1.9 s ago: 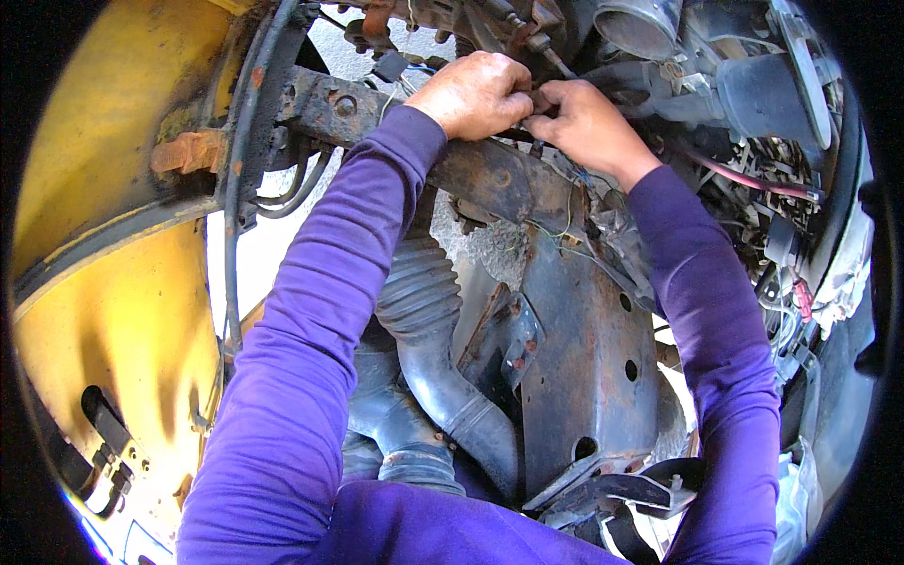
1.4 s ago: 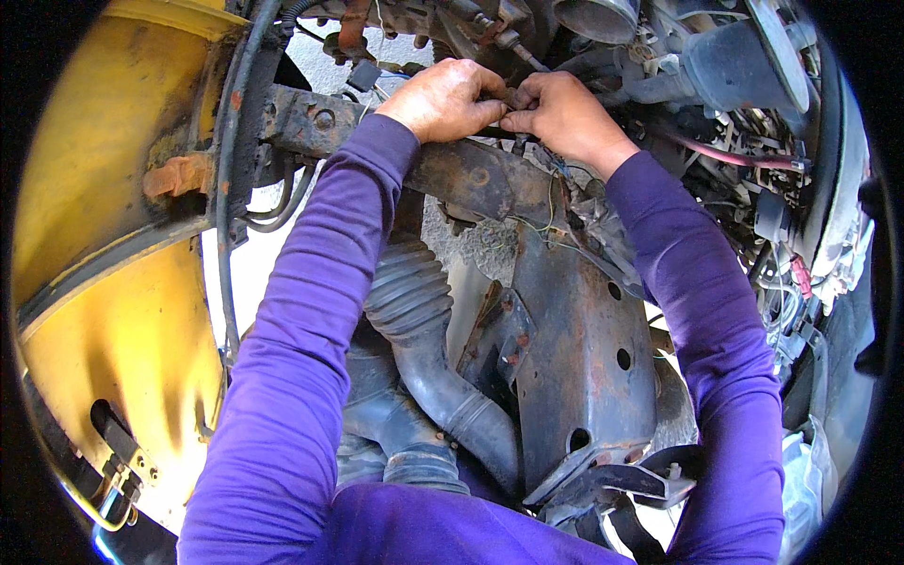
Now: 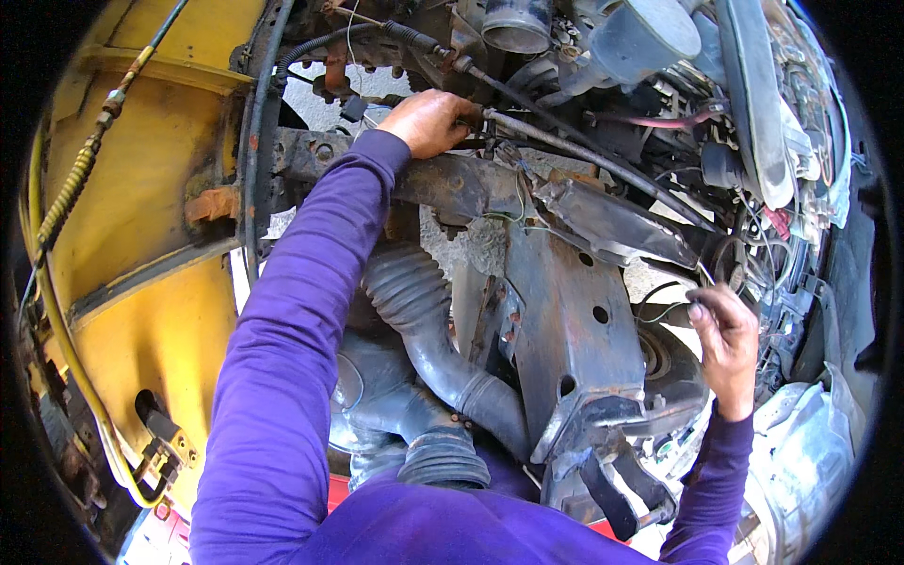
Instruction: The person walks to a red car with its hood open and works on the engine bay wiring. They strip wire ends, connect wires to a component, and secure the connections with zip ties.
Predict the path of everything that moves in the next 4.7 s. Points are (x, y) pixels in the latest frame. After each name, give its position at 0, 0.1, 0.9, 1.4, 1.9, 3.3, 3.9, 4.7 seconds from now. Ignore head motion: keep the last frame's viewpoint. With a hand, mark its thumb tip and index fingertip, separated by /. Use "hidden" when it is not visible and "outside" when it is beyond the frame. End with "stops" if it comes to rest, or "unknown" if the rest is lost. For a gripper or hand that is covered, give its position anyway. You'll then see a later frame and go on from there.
left hand: (467, 131)/(474, 115) (471, 132)/(478, 115) (453, 101)/(447, 86) (443, 97)/(446, 86) (482, 122)/(474, 116) (485, 135)/(473, 127) (484, 147)/(474, 138) (350, 111)/(328, 87)
right hand: (696, 309)/(696, 299) (700, 339)/(701, 329) (667, 463)/(670, 460) (651, 446)/(657, 442) (668, 449)/(674, 437) (505, 135)/(503, 129) stops

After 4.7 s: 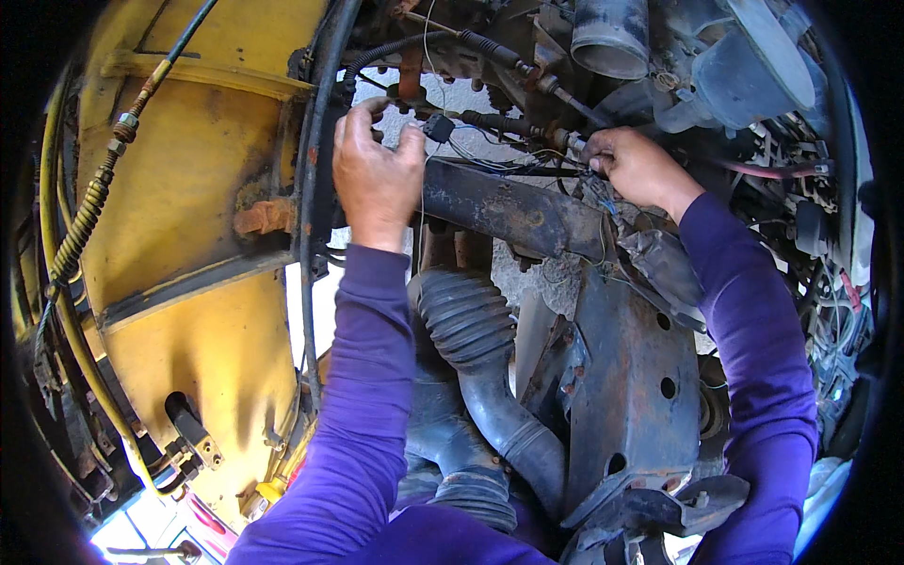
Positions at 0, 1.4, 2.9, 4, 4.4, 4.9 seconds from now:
black relay with coloured wires: (438, 129) (431, 92) (447, 107) (443, 117) stops
left hand: (419, 130)/(395, 102) (438, 98)/(423, 74) (467, 124)/(455, 102) (514, 138)/(544, 123) (521, 153)/(529, 132) (488, 154)/(511, 145)

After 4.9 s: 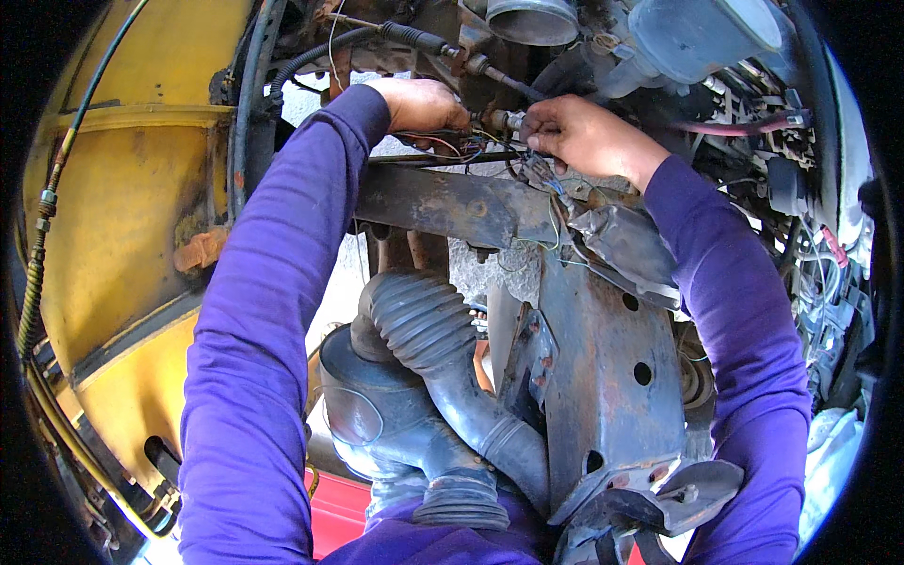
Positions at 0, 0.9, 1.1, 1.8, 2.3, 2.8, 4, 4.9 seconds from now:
left hand: (428, 146)/(452, 133) (486, 109)/(475, 91) (495, 141)/(495, 97) (495, 120)/(497, 85) (497, 135)/(488, 109) (505, 141)/(499, 135) (495, 162)/(497, 136) (477, 119)/(478, 109)
right hand: (527, 143)/(526, 139) (510, 132)/(515, 129) (510, 123)/(513, 125) (513, 125)/(519, 124) (511, 122)/(510, 115) (510, 120)/(507, 122) (530, 132)/(523, 118) (775, 329)/(775, 298)

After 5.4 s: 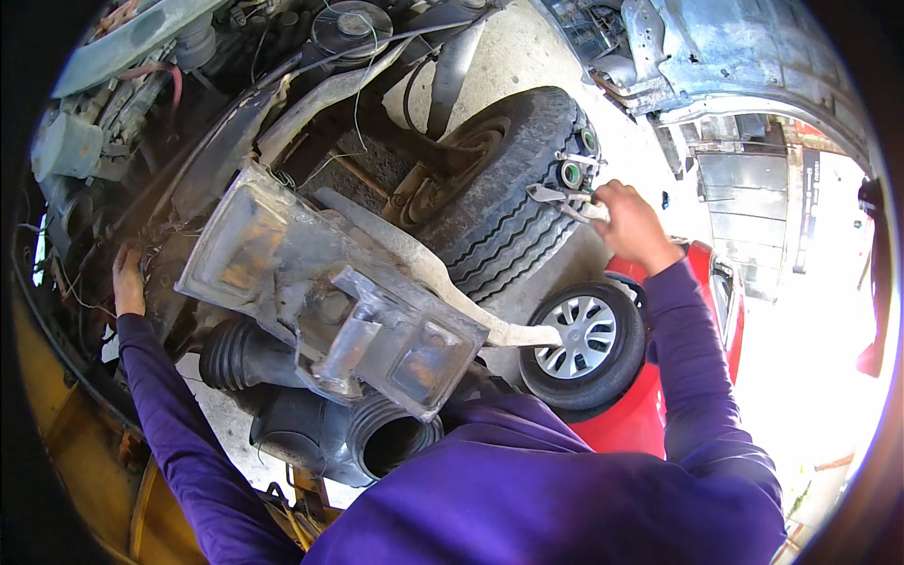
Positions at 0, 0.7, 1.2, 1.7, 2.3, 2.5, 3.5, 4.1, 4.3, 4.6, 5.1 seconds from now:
metal pliers: (568, 202) (575, 129) (156, 196) (157, 206) (153, 210) (152, 208) (145, 219) (148, 214) (147, 212) (159, 209) (163, 192)
left hand: (130, 248)/(136, 238) (151, 250)/(153, 234) (142, 233)/(151, 223) (138, 241)/(149, 230) (136, 243)/(146, 231) (137, 242)/(147, 233) (129, 244)/(135, 244) (135, 243)/(140, 237) (135, 244)/(141, 238) (133, 246)/(139, 236) (146, 244)/(145, 240)
right hand: (596, 218)/(598, 192) (594, 174)/(586, 146) (180, 180)/(178, 165) (178, 190)/(169, 178) (169, 201)/(170, 184) (167, 203)/(171, 184) (156, 214)/(176, 213) (158, 217)/(172, 202) (157, 211)/(175, 206) (147, 200)/(168, 210) (181, 169)/(176, 158)

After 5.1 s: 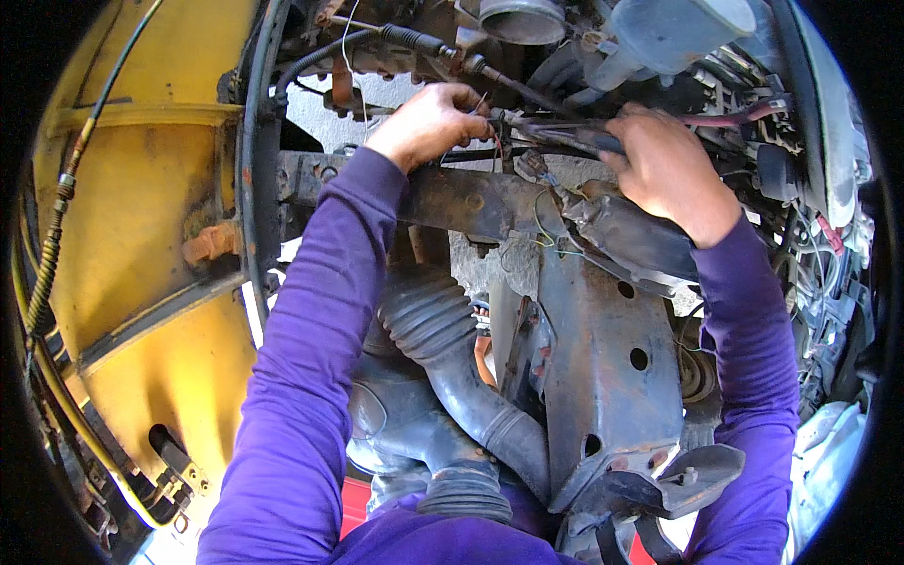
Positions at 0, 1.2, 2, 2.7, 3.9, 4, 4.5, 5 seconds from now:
left hand: (490, 131)/(484, 119) (488, 132)/(491, 98) (494, 125)/(503, 96) (484, 135)/(483, 128) (491, 139)/(487, 132) (490, 141)/(487, 134) (506, 149)/(495, 127) (494, 148)/(487, 146)
right hand: (612, 158)/(614, 137) (601, 140)/(590, 118) (620, 158)/(602, 131) (600, 159)/(589, 134) (592, 155)/(583, 131) (593, 157)/(584, 132) stops

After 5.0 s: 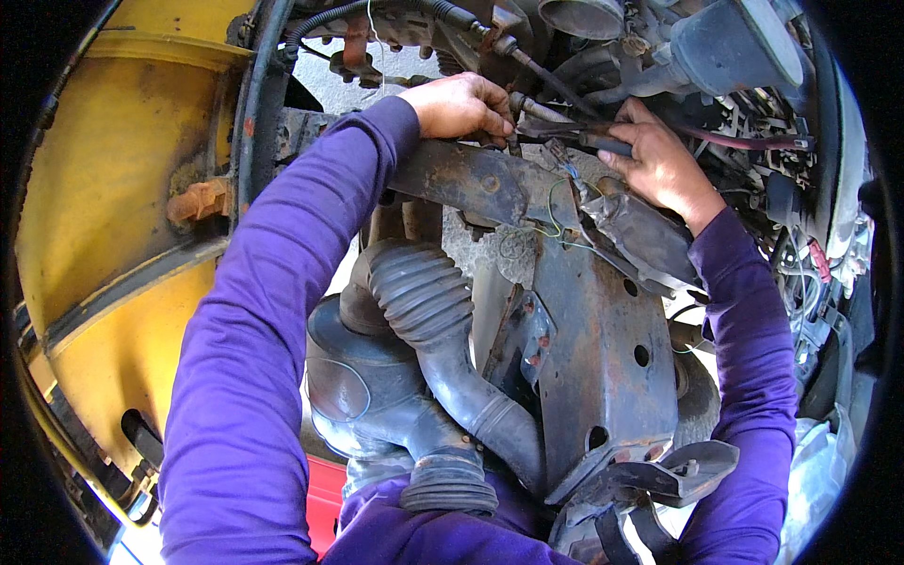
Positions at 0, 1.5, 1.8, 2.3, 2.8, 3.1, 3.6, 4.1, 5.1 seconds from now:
metal pliers: (571, 133) (537, 163) (530, 168) (530, 162) (554, 189) (566, 179) (530, 150) (529, 155) (528, 142)
right hand: (604, 157)/(604, 136) (531, 241)/(525, 235) (507, 231)/(542, 226) (525, 232)/(543, 232) (549, 178)/(547, 191) (564, 134)/(554, 144) (537, 195)/(543, 203) (534, 209)/(550, 198) (515, 193)/(540, 187)

